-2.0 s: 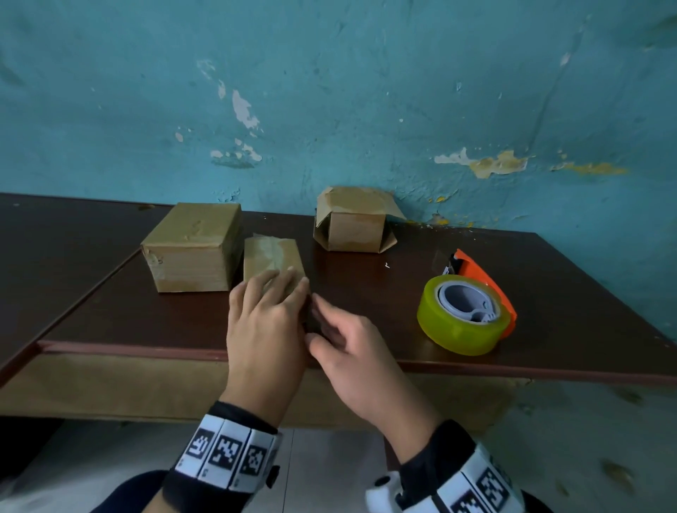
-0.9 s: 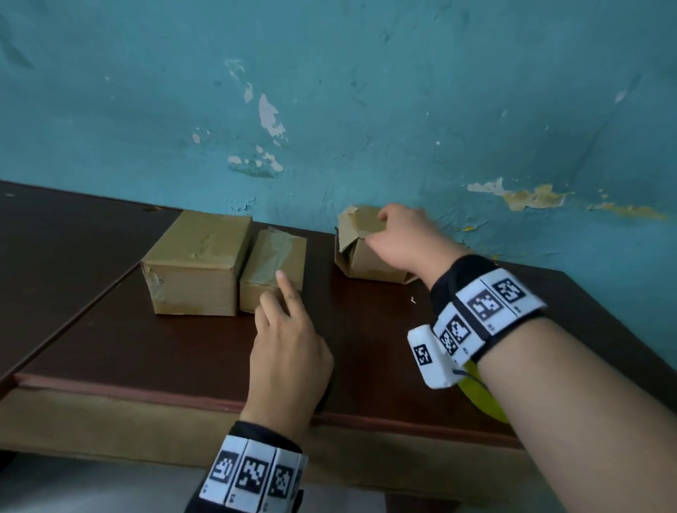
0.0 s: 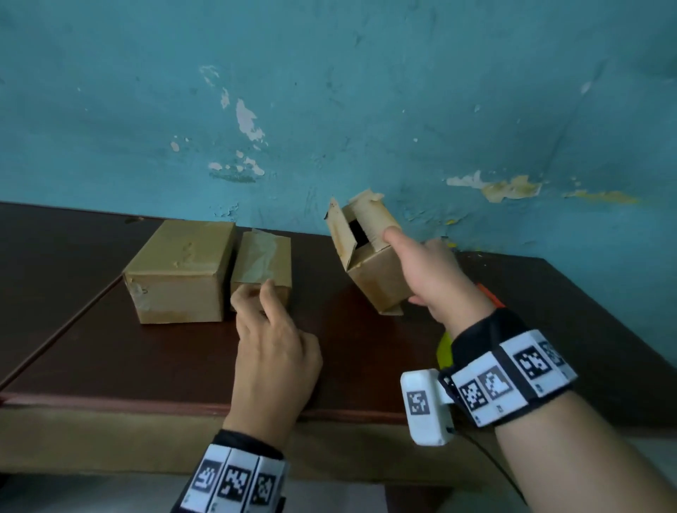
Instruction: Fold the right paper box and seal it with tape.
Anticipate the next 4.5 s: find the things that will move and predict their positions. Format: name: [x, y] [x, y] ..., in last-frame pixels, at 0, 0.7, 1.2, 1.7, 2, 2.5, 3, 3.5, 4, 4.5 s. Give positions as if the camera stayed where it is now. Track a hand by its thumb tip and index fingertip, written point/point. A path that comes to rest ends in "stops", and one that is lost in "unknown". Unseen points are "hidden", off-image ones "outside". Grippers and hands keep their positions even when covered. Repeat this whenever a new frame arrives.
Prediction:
brown cardboard box with worn flaps: [372, 254] [373, 338] [371, 336] [373, 340] [380, 341] [381, 342] [401, 352] [420, 360] [415, 364] [409, 359]
orange tape dispenser with yellowish tape roll: [465, 330] [465, 330] [465, 330] [465, 330] [496, 340] [487, 349] [509, 278] [444, 269] [432, 270] [420, 272]
left hand: [295, 343]/[272, 292] [348, 317]/[328, 250] [383, 354]/[360, 309] [376, 344]/[360, 313] [376, 341]/[361, 311] [377, 342]/[361, 313] [390, 350]/[379, 322] [411, 358]/[400, 330] [395, 357]/[392, 325] [317, 300]/[337, 299]
right hand: [388, 226]/[401, 255] [443, 292]/[409, 322] [438, 281]/[404, 282] [442, 302]/[420, 286] [473, 338]/[475, 306] [522, 356]/[529, 359] [559, 287]/[578, 270] [498, 271]/[505, 230] [499, 290]/[472, 226] [484, 289]/[449, 228]

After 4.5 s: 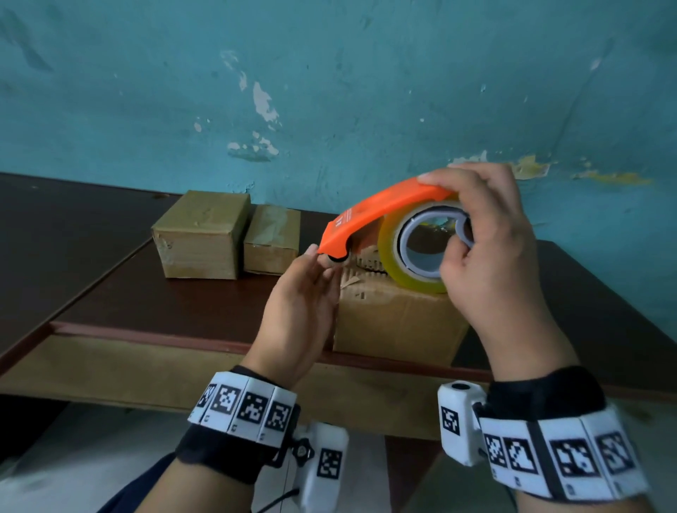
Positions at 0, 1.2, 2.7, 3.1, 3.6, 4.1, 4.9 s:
orange tape dispenser with yellowish tape roll: [415, 233] [400, 237] [402, 236] [402, 234] [399, 229] [411, 233] [429, 236]
left hand: [318, 251]/[335, 250] [332, 255]/[338, 271] [335, 269]/[327, 263] [356, 297]/[353, 279] [382, 294]/[339, 314] [373, 299]/[335, 316] [374, 296]/[350, 309]
right hand: [468, 240]/[433, 180] [455, 235]/[410, 186] [452, 235]/[410, 186] [445, 235]/[409, 185] [433, 212]/[407, 184] [455, 211]/[420, 186] [484, 212]/[442, 182]

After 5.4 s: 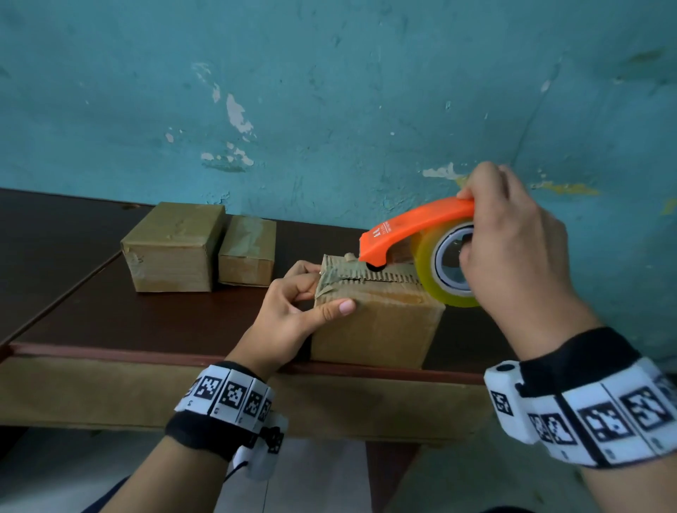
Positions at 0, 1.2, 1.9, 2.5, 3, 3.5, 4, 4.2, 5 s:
orange tape dispenser with yellowish tape roll: [444, 249] [479, 282] [498, 297] [507, 301] [509, 299] [512, 303] [509, 305] [505, 307] [498, 283]
right hand: [487, 228]/[476, 198] [521, 302]/[509, 245] [536, 314]/[523, 261] [550, 317]/[536, 264] [559, 317]/[535, 263] [560, 323]/[542, 267] [559, 325]/[535, 267] [557, 326]/[527, 266] [529, 274]/[507, 239]

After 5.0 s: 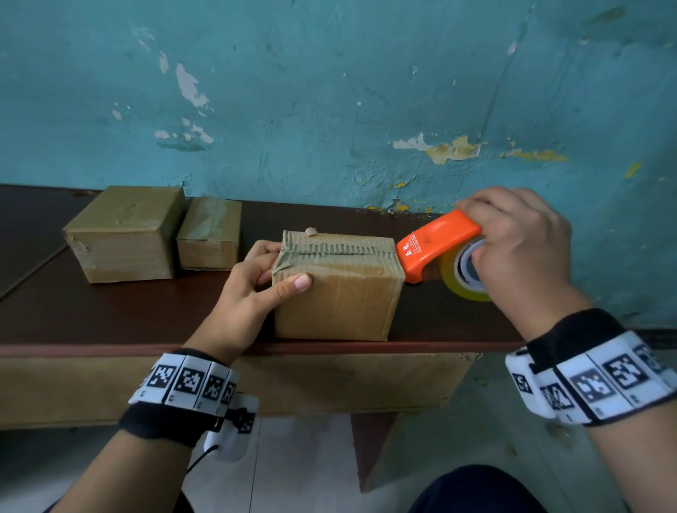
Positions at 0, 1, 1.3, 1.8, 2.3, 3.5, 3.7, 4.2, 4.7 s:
brown cardboard box with worn flaps: [338, 286] [339, 285] [339, 285] [341, 286] [340, 281] [332, 279] [323, 271] [319, 285] [321, 265]
orange tape dispenser with yellowish tape roll: [463, 252] [439, 227] [451, 223] [468, 239] [472, 272] [443, 284] stops
left hand: [304, 279]/[317, 273] [308, 280]/[313, 266] [310, 282]/[315, 269] [309, 277]/[317, 266] [305, 272]/[315, 262] [300, 265]/[308, 243] [262, 233]/[293, 226] [254, 236]/[260, 220] [306, 297]/[260, 209]
right hand: [493, 240]/[471, 206] [457, 205]/[442, 191] [450, 217]/[434, 205] [435, 223]/[420, 224] [486, 269]/[499, 272] [386, 252]/[385, 232] [381, 261]/[386, 230] [374, 298]/[376, 268] [352, 305]/[389, 283]

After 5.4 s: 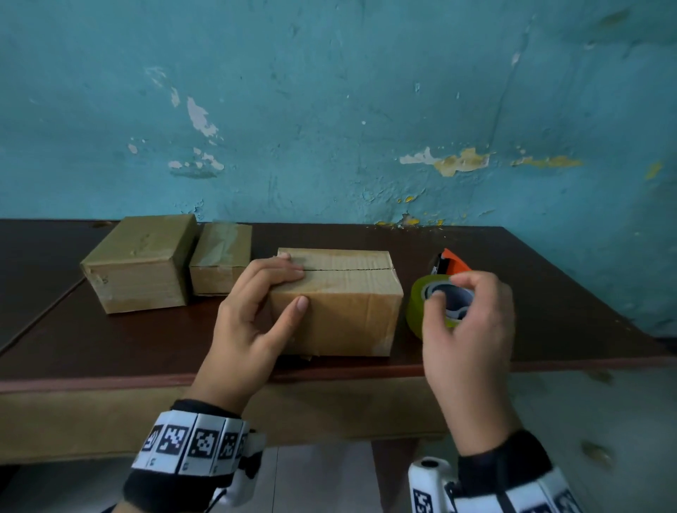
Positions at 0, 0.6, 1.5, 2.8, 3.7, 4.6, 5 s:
brown cardboard box with worn flaps: [337, 303] [350, 303] [372, 302] [367, 303] [366, 307] stops
orange tape dispenser with yellowish tape roll: [445, 300] [458, 300] [432, 212] [370, 231] [356, 237] stops
left hand: [303, 299]/[305, 280] [318, 310]/[303, 256] [335, 319]/[335, 282] [288, 263]/[323, 280] [297, 276]/[291, 295] [313, 307]/[322, 283] [340, 298]/[336, 277]
right hand: [437, 294]/[454, 278] [492, 290]/[494, 298] [466, 210]/[479, 179] [404, 220]/[374, 187] [387, 214]/[353, 196] stops

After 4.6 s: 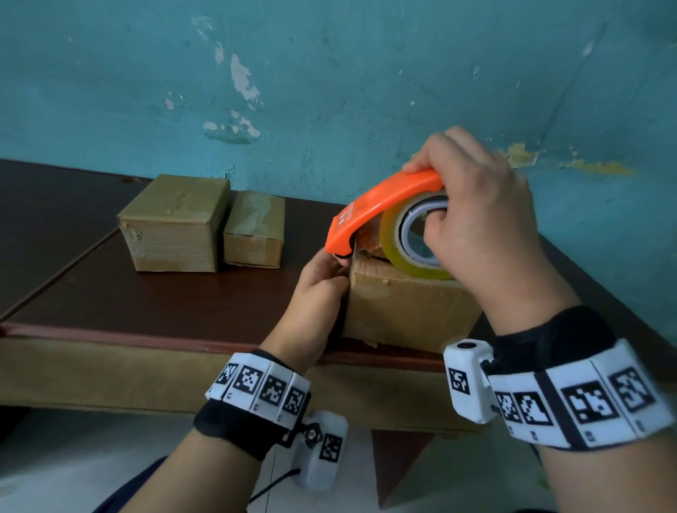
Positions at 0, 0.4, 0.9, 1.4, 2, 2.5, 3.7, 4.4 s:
brown cardboard box with worn flaps: [411, 296] [411, 299] [413, 299] [413, 298] [417, 295] [422, 299] stops
orange tape dispenser with yellowish tape roll: [416, 222] [413, 223] [414, 223] [416, 222] [418, 224] [423, 226] [491, 227] [514, 267]
left hand: [351, 290]/[360, 266] [384, 284]/[377, 261] [382, 285]/[333, 287] [383, 284]/[334, 284] [382, 289]/[336, 292] [389, 290]/[383, 301] [390, 290]/[378, 288] [393, 288]/[384, 270]
right hand: [446, 201]/[418, 179] [447, 204]/[416, 179] [439, 204]/[414, 179] [443, 202]/[418, 180] [454, 202]/[422, 182] [460, 207]/[425, 183] [544, 214]/[504, 178] [562, 274]/[532, 220]

